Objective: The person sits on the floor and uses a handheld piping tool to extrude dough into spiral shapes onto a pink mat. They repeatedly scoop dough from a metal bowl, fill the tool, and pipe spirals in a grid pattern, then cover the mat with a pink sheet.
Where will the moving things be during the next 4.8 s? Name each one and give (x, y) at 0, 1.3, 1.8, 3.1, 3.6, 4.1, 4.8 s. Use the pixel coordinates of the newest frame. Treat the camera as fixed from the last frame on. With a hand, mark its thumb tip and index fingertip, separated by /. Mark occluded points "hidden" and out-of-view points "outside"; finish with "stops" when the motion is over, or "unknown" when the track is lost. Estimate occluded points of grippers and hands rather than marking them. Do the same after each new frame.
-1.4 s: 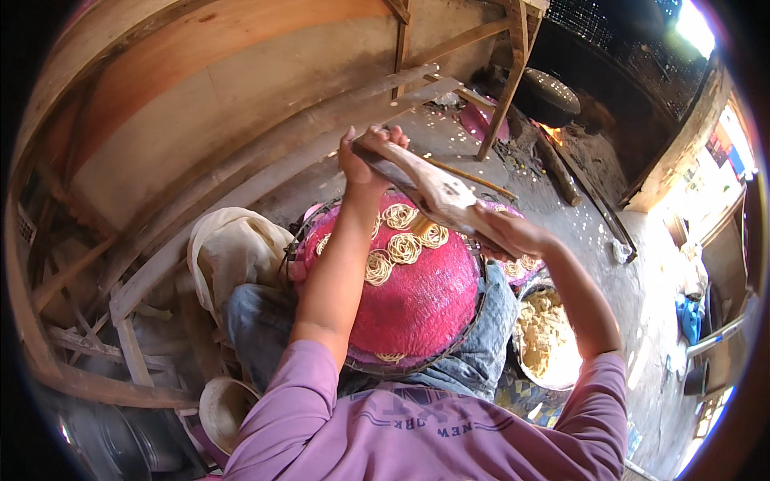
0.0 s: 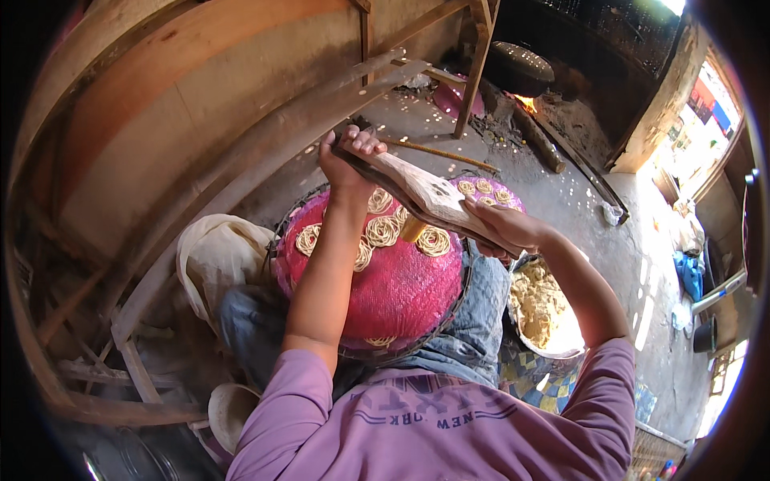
wooden dough press barrel with brass nozzle: (420, 216) (413, 241) (415, 236) hidden hidden (416, 291) (507, 246)
wooden dough press plunger: (431, 195) (421, 230) (420, 219) (357, 379) (360, 358) (442, 332) (610, 282)
left hand: (332, 137)/(348, 143) (330, 182)/(331, 192) (325, 184)/(325, 194) (365, 385)/(355, 369) (369, 377)/(378, 346) (468, 345)/(472, 332) (524, 273)/(525, 252)
right hand: (468, 201)/(476, 247) (474, 222)/(425, 250) (450, 244)/(413, 264) (426, 269)/(427, 264) (435, 303)/(415, 287) (463, 313)/(425, 272) (672, 267)/(672, 257)

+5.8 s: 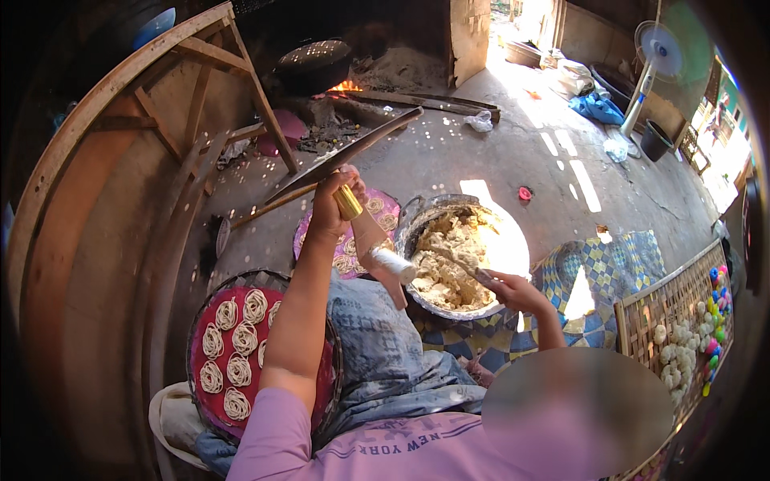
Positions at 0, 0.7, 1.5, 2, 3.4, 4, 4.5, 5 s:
wooden dough press barrel with brass nozzle: (340, 166) (338, 143) (384, 234) (412, 219) (426, 191) (413, 194) (289, 171) (225, 334)
wooden dough press plunger: (374, 250) (370, 222) (319, 222) (347, 221) (361, 225) (337, 221) (326, 230) (337, 298)
narrow dough spatula: (469, 269) (473, 282) (445, 286) (491, 231) (469, 167) (449, 226) (438, 291) hidden
left hand: (352, 171)/(347, 177) (355, 153)/(352, 147) (384, 231)/(381, 218) (424, 216)/(422, 211) (438, 187)/(433, 183) (415, 193)/(412, 189) (324, 177)/(312, 166) (243, 326)/(226, 311)
right hand: (490, 285)/(481, 275) (498, 296)/(483, 284) (451, 292)/(450, 285) (517, 242)/(503, 231) (480, 231)/(483, 197) (459, 258)/(450, 245) (431, 277)/(429, 279) (366, 284)/(324, 313)

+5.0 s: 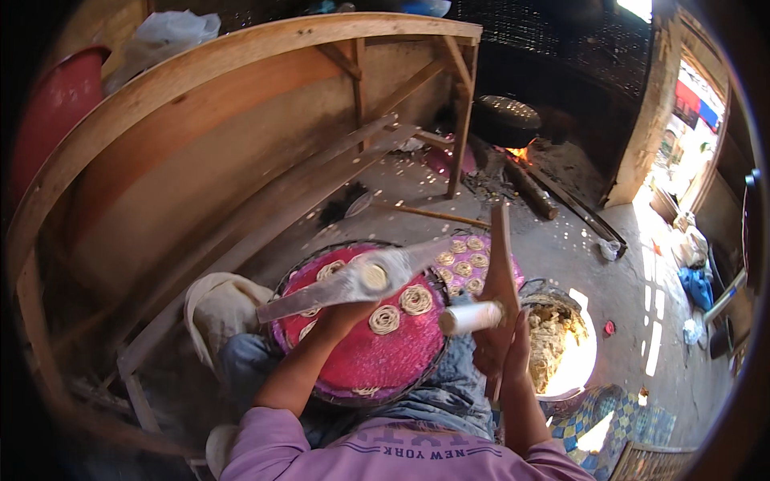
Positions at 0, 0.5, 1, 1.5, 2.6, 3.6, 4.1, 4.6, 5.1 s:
wooden dough press barrel with brass nozzle: (371, 277) (428, 365) (461, 342) (425, 297) (440, 310) (325, 366) (409, 293) (398, 282) (389, 293)
wooden dough press plunger: (497, 307) (453, 336) (505, 299) (445, 275) (451, 281) (313, 388) (436, 269) (411, 259) (399, 272)
left hand: (394, 282)/(387, 261) (445, 393)/(449, 381) (383, 184)/(462, 190) (357, 224)/(390, 225) (354, 230)/(369, 236) (160, 285)/(184, 333) (323, 182)/(370, 199) (325, 204)/(349, 212) (303, 207)/(325, 216)
right hand: (527, 308)/(473, 313) (467, 382)/(469, 325) (565, 328)/(478, 377) (494, 305)/(478, 327) (477, 301)/(445, 321) (439, 329)/(442, 321) (488, 287)/(453, 327) (449, 275)/(451, 311) (445, 261)/(410, 294)

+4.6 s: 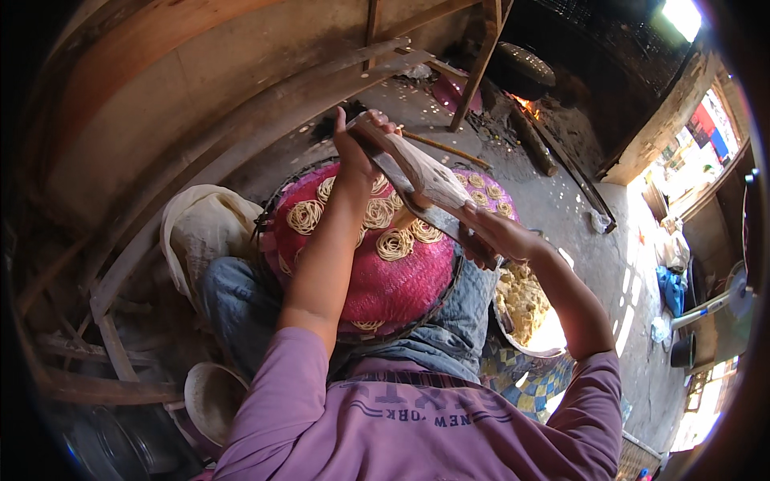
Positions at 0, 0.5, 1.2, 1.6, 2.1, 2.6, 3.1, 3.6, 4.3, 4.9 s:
wooden dough press barrel with brass nozzle: (415, 204) (402, 216) (403, 224) (416, 215) (449, 237) (466, 242) (456, 248) (395, 225) (355, 239) (381, 247)
wooden dough press plunger: (433, 180) (417, 193) (409, 191) (446, 203) (470, 213) (478, 223) (461, 223) (416, 205) (361, 216) (380, 222)
left hand: (339, 107)/(369, 119) (314, 108)/(342, 120) (303, 119)/(323, 130) (323, 91)/(368, 116) (368, 130)/(407, 145) (387, 146)/(417, 159) (372, 150)/(389, 162) (282, 105)/(323, 130) (242, 157)/(269, 164) (270, 177)/(284, 187)
right hand: (473, 205)/(466, 244) (471, 189)/(425, 220) (422, 224)/(394, 231) (514, 215)/(459, 249) (509, 237)/(502, 288) (516, 246)/(510, 284) (491, 237)/(451, 248) (482, 207)/(449, 255) (409, 225)/(421, 267) (422, 209)/(380, 243)

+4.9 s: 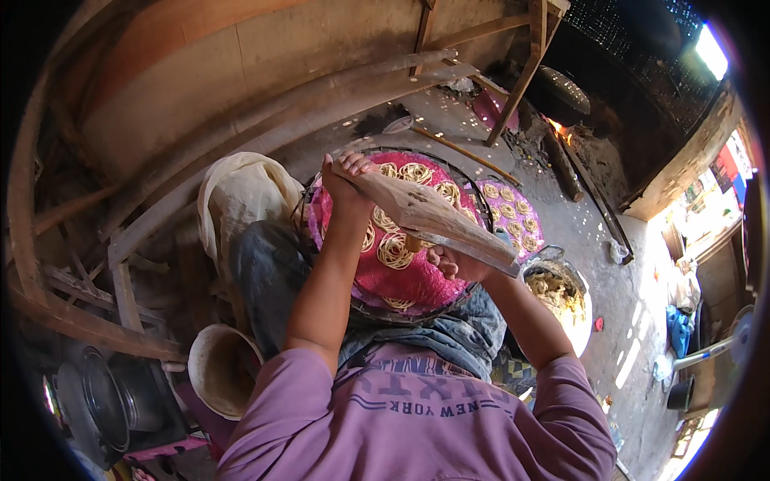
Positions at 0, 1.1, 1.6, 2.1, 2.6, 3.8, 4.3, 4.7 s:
wooden dough press barrel with brass nozzle: (419, 234) (461, 252) (464, 258) (459, 252) (427, 231) (532, 265) (573, 213) (591, 211)
wooden dough press plunger: (421, 210) (472, 235) (474, 242) (465, 237) (434, 214) (596, 290) (586, 264) (559, 264)
narrow dough spatula: hidden hidden hidden hidden hidden hidden (573, 320) (531, 320)
left hand: (324, 153)/(336, 164) (364, 153)/(392, 164) (379, 165)/(400, 181) (365, 169)/(381, 183) (305, 102)/(324, 135) (515, 279)/(521, 273) (588, 239)/(595, 226) (594, 230)/(593, 229)
right hand: (462, 203)/(421, 228) (501, 234)/(506, 282) (508, 247)/(505, 285) (493, 239)/(456, 256) (446, 256)/(432, 236) (617, 227)/(627, 202) (588, 303)/(569, 296) (510, 335)/(508, 336)

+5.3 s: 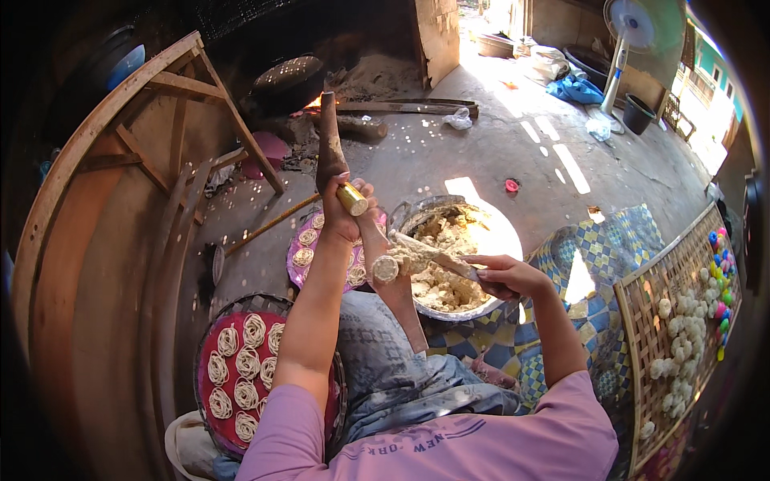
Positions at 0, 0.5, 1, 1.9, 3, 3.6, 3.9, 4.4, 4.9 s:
wooden dough press barrel with brass nozzle: (337, 174) (289, 165) (282, 168) (301, 201) (372, 242) (395, 233) (391, 220) (407, 225) (380, 194)
wooden dough press plunger: (385, 265) (364, 246) (369, 258) (332, 279) (292, 241) (318, 243) (305, 240) (320, 236) (314, 252)
narrow dough spatula: (439, 256) (456, 258) (417, 240) (448, 277) (456, 281) (443, 233) (475, 217) (464, 230) (468, 217)
left hand: (340, 172)/(349, 188) (293, 163)/(307, 175) (286, 169)/(305, 179) (344, 214)/(329, 197) (370, 236)/(364, 228) (411, 226)/(406, 216) (383, 216)/(377, 208) (404, 212)/(395, 207) (375, 196)/(369, 194)
right hand: (482, 274)/(465, 256) (483, 272)/(470, 258) (468, 281)/(440, 254) (449, 290)/(447, 281) (486, 290)/(475, 277) (469, 239)/(452, 227) (514, 222)/(492, 205) (472, 225)/(459, 215) (491, 237)/(487, 228)

